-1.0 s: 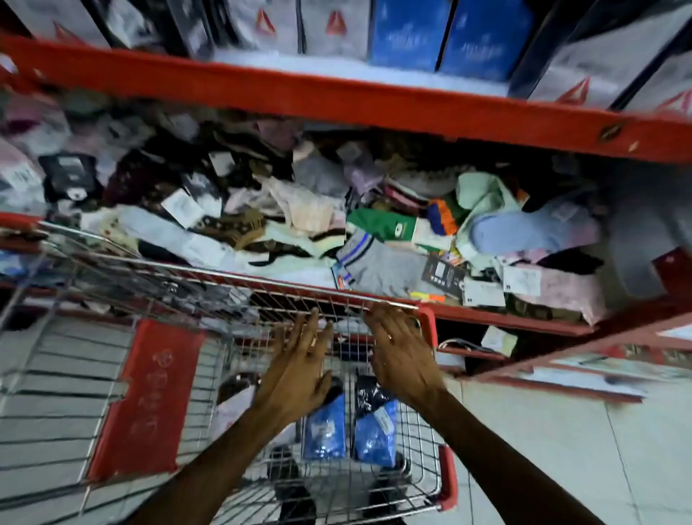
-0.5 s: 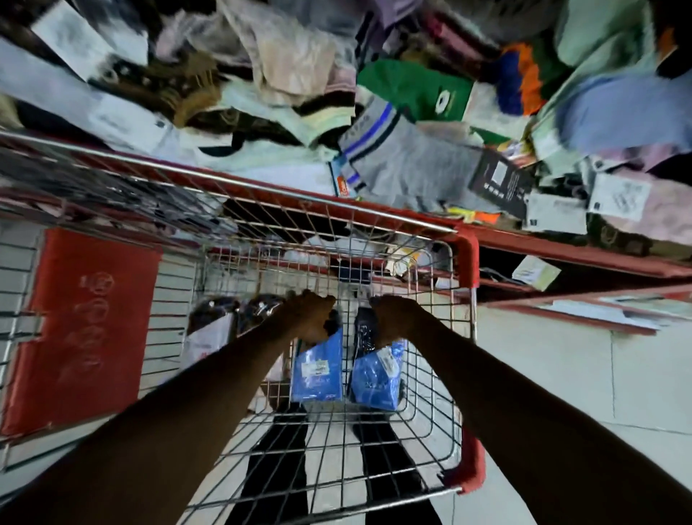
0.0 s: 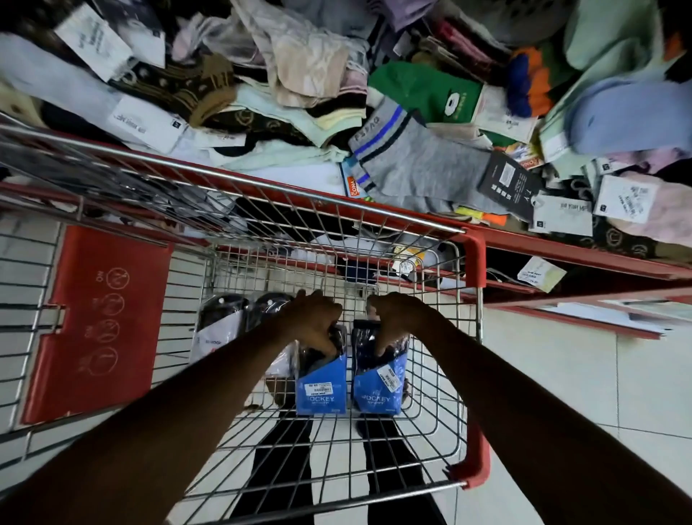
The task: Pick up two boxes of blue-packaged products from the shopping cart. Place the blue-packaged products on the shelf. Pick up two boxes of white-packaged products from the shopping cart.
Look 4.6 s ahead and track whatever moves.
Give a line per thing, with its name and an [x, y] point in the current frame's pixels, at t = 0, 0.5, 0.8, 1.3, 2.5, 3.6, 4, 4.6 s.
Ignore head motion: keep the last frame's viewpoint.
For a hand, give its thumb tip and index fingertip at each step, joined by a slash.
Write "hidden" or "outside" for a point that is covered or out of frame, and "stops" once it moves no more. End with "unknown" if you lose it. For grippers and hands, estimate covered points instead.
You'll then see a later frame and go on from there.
blue and black Jockey sock pack: [322, 370] [313, 332] [213, 179] hidden hidden hidden hidden hidden
blue and black Jockey sock pack: [379, 368] [383, 320] [501, 141] hidden hidden hidden hidden hidden
white and black Reebok sock pack: [217, 332] [217, 332] [217, 332] [217, 332] [217, 332] [217, 332] [214, 344] [199, 346]
white and black Reebok sock pack: [271, 341] [271, 341] [271, 341] [271, 341] [271, 341] [271, 341] [270, 341] [257, 337]
left hand: [333, 354]/[331, 325] [308, 346]/[322, 292] [278, 200]/[318, 26] unknown
right hand: [377, 358]/[372, 315] [370, 321]/[385, 279] [482, 142]/outside unknown

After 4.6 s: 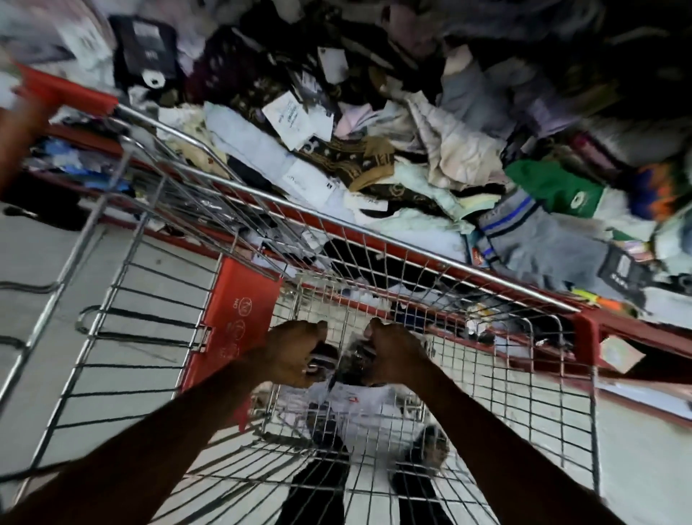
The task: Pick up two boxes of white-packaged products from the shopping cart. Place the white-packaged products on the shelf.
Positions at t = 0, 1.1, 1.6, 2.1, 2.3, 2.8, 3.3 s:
white and black Reebok sock pack: [308, 381] hidden hidden hidden hidden outside outside
white and black Reebok sock pack: [357, 380] hidden hidden outside outside outside outside

